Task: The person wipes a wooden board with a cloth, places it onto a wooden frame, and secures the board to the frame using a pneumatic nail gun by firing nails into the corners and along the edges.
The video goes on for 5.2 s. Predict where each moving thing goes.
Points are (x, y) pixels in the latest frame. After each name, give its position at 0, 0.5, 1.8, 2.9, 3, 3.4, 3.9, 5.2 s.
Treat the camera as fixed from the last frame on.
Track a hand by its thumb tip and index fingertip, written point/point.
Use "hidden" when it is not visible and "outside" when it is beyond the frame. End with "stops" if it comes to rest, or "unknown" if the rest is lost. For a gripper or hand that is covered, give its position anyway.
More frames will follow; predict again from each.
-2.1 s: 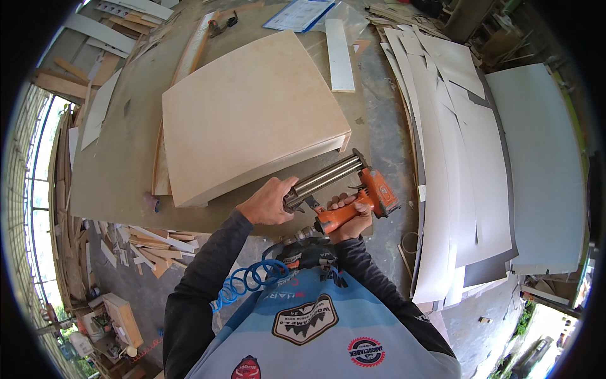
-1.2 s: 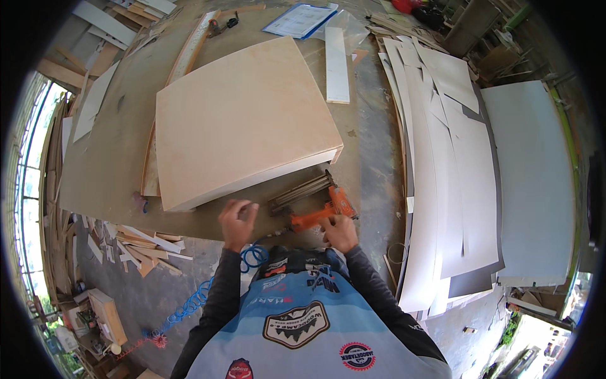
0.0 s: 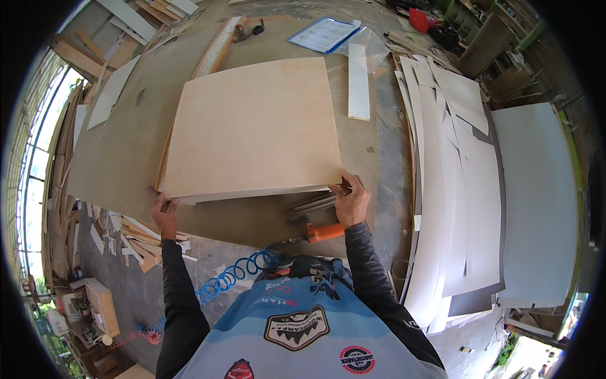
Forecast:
left hand: (174, 200)/(165, 191) (171, 200)/(165, 194) (172, 201)/(167, 199) (166, 201)/(164, 200) (166, 201)/(164, 201) (169, 203)/(167, 202) (170, 203)/(167, 203) (208, 174)/(203, 150)
right hand: (335, 185)/(341, 171) (337, 184)/(343, 177) (346, 188)/(349, 181) (336, 177)/(349, 180) (336, 177)/(350, 182) (339, 176)/(348, 181) (345, 178)/(348, 184) (341, 180)/(344, 185)

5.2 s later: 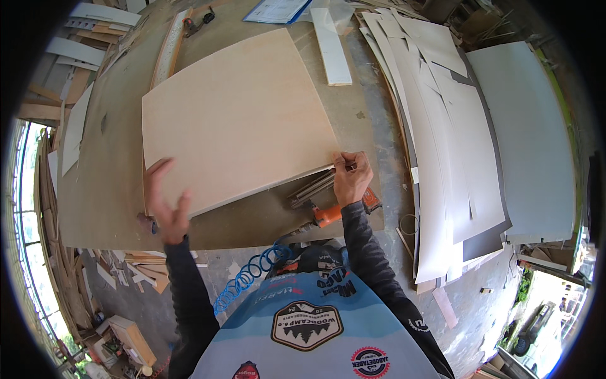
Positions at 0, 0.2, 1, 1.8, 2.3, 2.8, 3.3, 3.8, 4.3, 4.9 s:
orange pneumatic nail gun with blue hose: (328, 205) (328, 205) (328, 205) (328, 205) (345, 199) (418, 176) (461, 178) (401, 171) (366, 166) (362, 165)
left hand: (194, 191)/(179, 166) (305, 170)/(317, 137) (317, 168)/(334, 146) (319, 167)/(333, 146) (317, 163)/(331, 142) (314, 167)/(329, 144) (318, 165)/(330, 142) (322, 163)/(332, 141) (323, 165)/(338, 142) (325, 164)/(342, 144)
right hand: (336, 155)/(341, 159) (335, 154)/(339, 159) (333, 157)/(335, 161) (338, 214)/(340, 223) (330, 209)/(338, 214) (414, 183)/(418, 177) (458, 185)/(453, 170) (399, 185)/(396, 178) (371, 182)/(373, 183) (367, 184)/(368, 178)

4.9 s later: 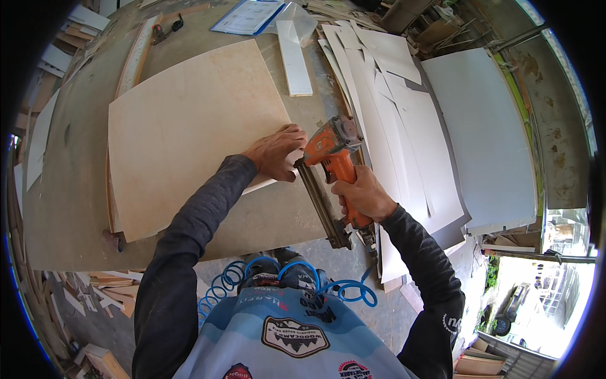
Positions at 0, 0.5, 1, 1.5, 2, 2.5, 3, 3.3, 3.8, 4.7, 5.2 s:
orange pneumatic nail gun with blue hose: (333, 169) (330, 171) (341, 190) (349, 234) (325, 241) (305, 232) (317, 199) (296, 194) (291, 190) (273, 200) (240, 214)
plywood board on wooden frame: (196, 132) (196, 131) (197, 134) (200, 138) (196, 142) (193, 142) (185, 142) stops
left hand: (290, 173)/(306, 152) (293, 172)/(304, 156) (292, 170)/(305, 147) (219, 194)/(212, 168) (235, 183)/(227, 160) (237, 181)/(230, 159) (244, 180)/(235, 158) (246, 178)/(238, 156) (249, 179)/(240, 156) (243, 180)/(233, 156) (150, 225)/(131, 208)
right hand: (334, 188)/(334, 183) (334, 189)/(335, 190) (343, 201)/(344, 199) (351, 232)/(349, 226) (322, 226)/(322, 220) (313, 217)/(313, 211) (338, 195)/(335, 187) (324, 189)/(321, 182) (319, 186)/(318, 181) (308, 191)/(306, 187) (288, 201)/(287, 196)

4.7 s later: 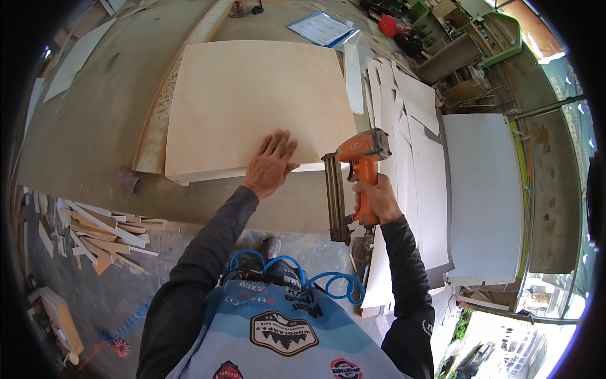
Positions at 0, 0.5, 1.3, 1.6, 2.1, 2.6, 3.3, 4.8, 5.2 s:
orange pneumatic nail gun with blue hose: (358, 171) (341, 173) (337, 171) (337, 171) (332, 172) (317, 169) (304, 168) (268, 168) (260, 168)
left hand: (294, 163)/(292, 140) (185, 174)/(172, 150) (185, 173)/(175, 152) (185, 173)/(175, 151) (187, 173)/(177, 151) (191, 172)/(181, 150) (190, 173)/(180, 150) (201, 173)/(189, 149) (204, 173)/(191, 149)
right hand: (356, 185)/(353, 183) (340, 188)/(337, 185) (338, 187)/(334, 184) (338, 187)/(335, 184) (332, 187)/(329, 185) (318, 187)/(316, 184) (305, 187)/(303, 182) (273, 188)/(275, 189) (266, 188)/(268, 189)

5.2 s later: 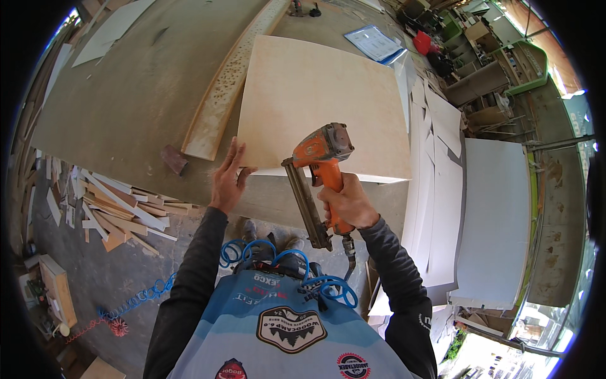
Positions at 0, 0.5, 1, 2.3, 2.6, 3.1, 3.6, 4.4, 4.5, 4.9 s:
orange pneumatic nail gun with blue hose: (319, 172) (307, 170) (304, 168) (293, 169) (302, 171) (408, 230) (393, 222) (406, 223) stops
plywood board on wooden frame: (325, 106) (325, 106) (325, 106) (325, 106) (325, 106) (332, 114) (328, 115) (315, 136) (312, 140) (302, 113)
left hand: (253, 167)/(244, 142) (259, 169)/(251, 143) (262, 171)/(254, 143) (264, 177)/(256, 144) (261, 176)/(251, 144) (245, 179)/(210, 156) (313, 159)/(300, 156) (258, 181)/(259, 169) (253, 190)/(251, 170) (208, 131)/(216, 132)
right hand: (323, 192)/(323, 194) (316, 192)/(316, 192) (314, 190)/(313, 189) (305, 192)/(307, 191) (310, 192)/(311, 190) (405, 232)/(404, 228) (379, 220)/(375, 219) (393, 191)/(379, 190) (395, 175)/(379, 167) (389, 174)/(381, 164)

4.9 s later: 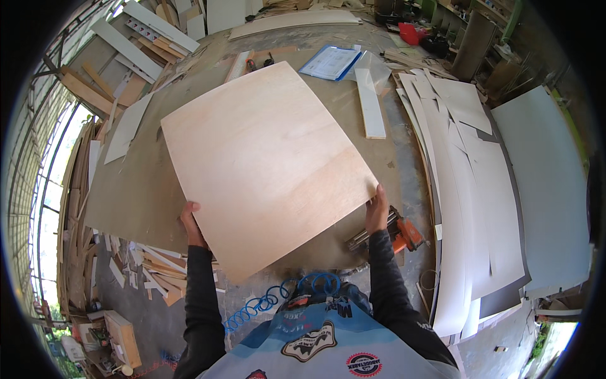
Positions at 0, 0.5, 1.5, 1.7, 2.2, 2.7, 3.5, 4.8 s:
orange pneumatic nail gun with blue hose: (398, 234) (398, 234) (398, 234) (398, 234) (398, 234) (398, 234) (392, 240) (409, 217)
plywood board on wooden frame: (265, 163) (301, 157) (290, 159) stops
left hand: (194, 202)/(202, 201) (232, 160)/(235, 162) (348, 218)/(354, 201) (350, 219)/(355, 201) (347, 218)/(352, 200) (343, 219)/(351, 201) (338, 220)/(348, 201) (354, 215)/(356, 200)
right hand: (379, 187)/(374, 179) (371, 215)/(378, 202) (362, 215)/(370, 199) (365, 217)/(372, 200) (361, 218)/(369, 203) (366, 219)/(368, 210) (377, 253)/(378, 267) (414, 240)/(408, 226)

